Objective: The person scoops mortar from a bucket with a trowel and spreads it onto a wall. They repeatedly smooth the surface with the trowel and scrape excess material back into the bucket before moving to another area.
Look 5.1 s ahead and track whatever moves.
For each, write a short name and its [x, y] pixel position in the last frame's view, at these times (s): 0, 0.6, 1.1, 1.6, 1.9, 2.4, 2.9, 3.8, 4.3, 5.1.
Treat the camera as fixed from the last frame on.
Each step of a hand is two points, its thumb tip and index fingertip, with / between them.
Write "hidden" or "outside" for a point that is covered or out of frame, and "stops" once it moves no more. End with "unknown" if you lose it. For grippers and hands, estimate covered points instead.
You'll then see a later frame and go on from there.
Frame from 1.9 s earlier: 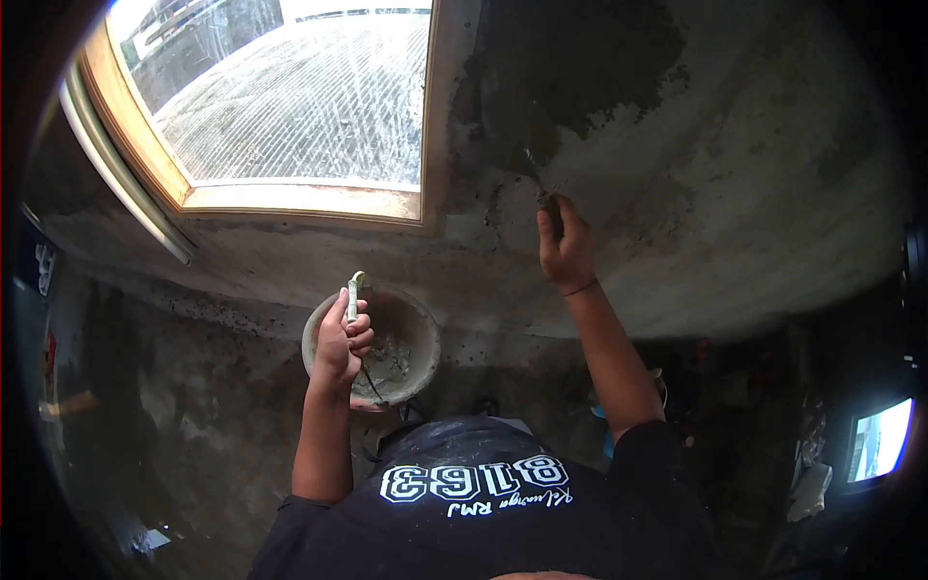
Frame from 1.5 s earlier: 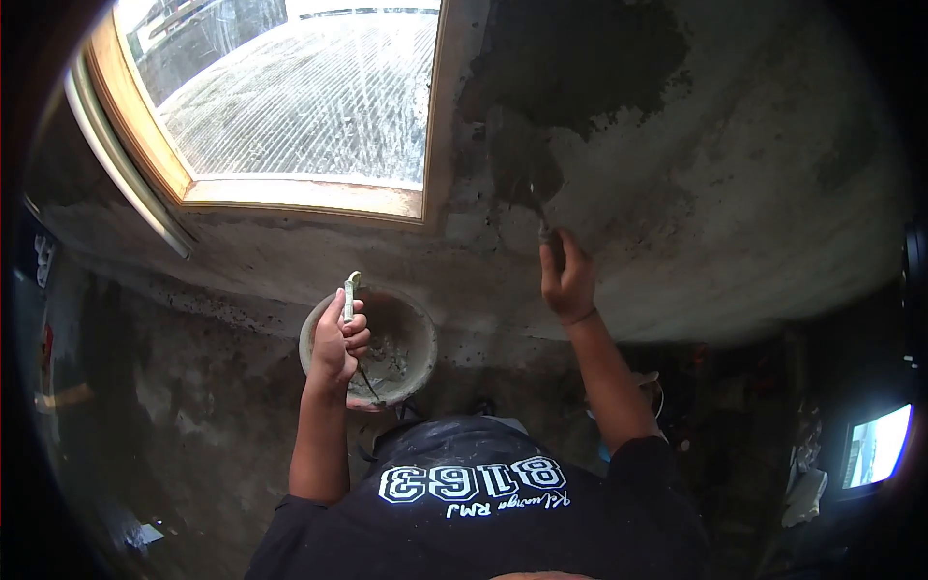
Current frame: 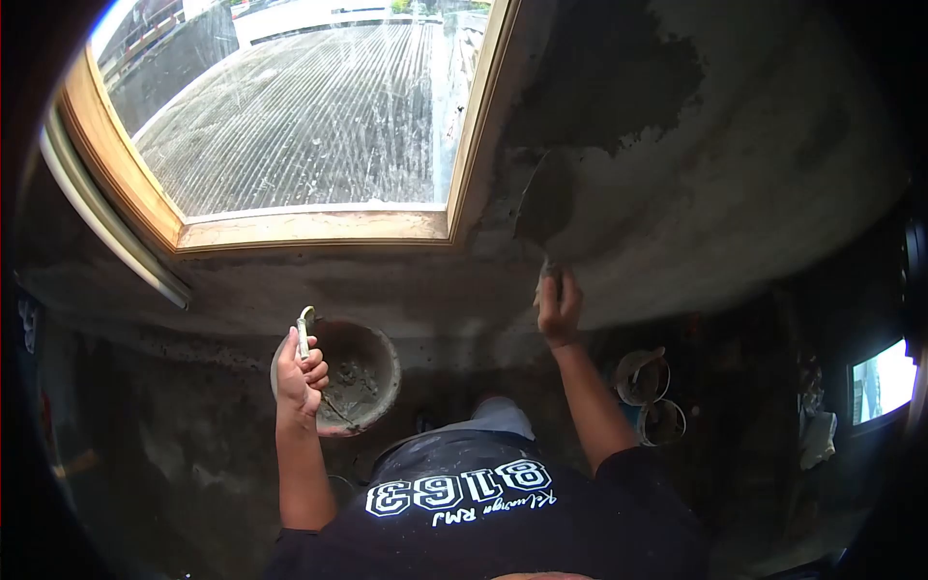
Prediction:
mortar-stained orange bucket: [339, 377] [348, 375] [360, 363] [365, 362] [365, 362] [349, 370] [326, 369] [320, 382] [330, 367] [325, 410]
pointed metal trowel: [545, 236] [578, 215] [634, 235] [652, 255] [651, 245] [612, 267] [467, 309] [388, 340] [389, 342] [352, 393]
left hand: [290, 326]/[312, 339] [273, 331]/[299, 343] [281, 321]/[309, 337] [277, 321]/[308, 338] [274, 323]/[304, 341] [265, 335]/[293, 349] [273, 340]/[296, 349] [275, 342]/[298, 347] [280, 341]/[305, 348] [316, 384]/[319, 389]
right hand: [544, 274]/[542, 267] [573, 258]/[564, 256] [634, 274]/[619, 274] [656, 286]/[638, 281] [657, 276]/[637, 271] [620, 297]/[598, 294] [490, 351]/[489, 332] [424, 353]/[419, 337] [433, 359]/[426, 344] [372, 394]/[368, 384]

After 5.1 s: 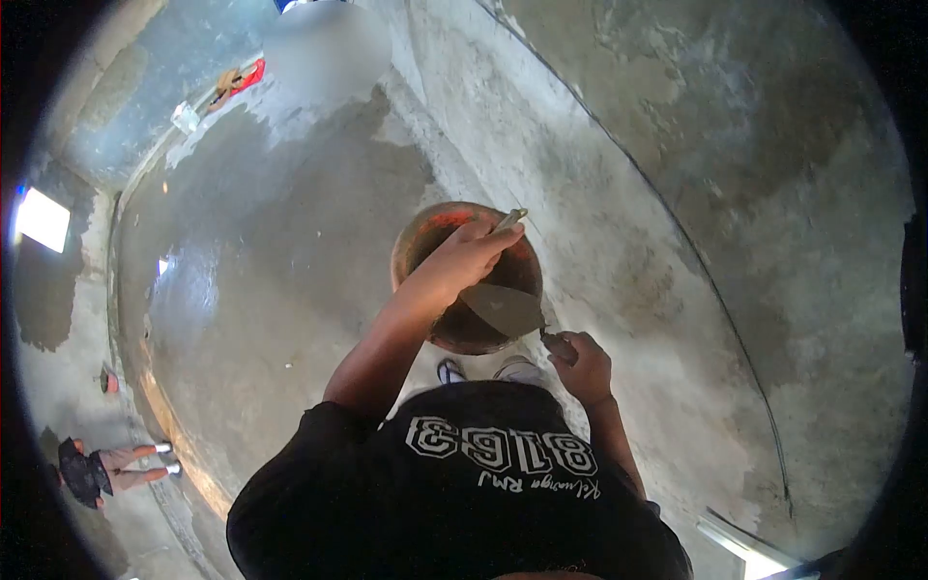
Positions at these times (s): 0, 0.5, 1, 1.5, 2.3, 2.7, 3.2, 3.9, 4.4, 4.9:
mortar-stained orange bucket: [467, 280] [453, 292] [443, 274] [391, 244] [316, 161] [338, 111] [332, 80] [314, 68] stops
pointed metal trowel: [526, 319] [500, 298] [488, 289] [468, 261] [404, 208] [396, 145] [384, 104] [361, 98] [364, 114] [377, 113]
left hand: [511, 214]/[503, 235] [451, 252]/[460, 261] [444, 236]/[453, 241] [411, 206]/[419, 219] [333, 127]/[327, 142] [329, 84]/[341, 93] [333, 52]/[342, 63] [328, 38]/[339, 51] [327, 42]/[335, 53] [321, 40]/[326, 51]
right hand: [552, 352]/[563, 331] [517, 336]/[527, 322] [502, 317]/[513, 304] [473, 296]/[490, 284] [418, 231]/[430, 218] [417, 158]/[424, 147] [398, 106]/[403, 105] [372, 96]/[378, 94] [373, 113]/[383, 115] [384, 125]/[393, 118]

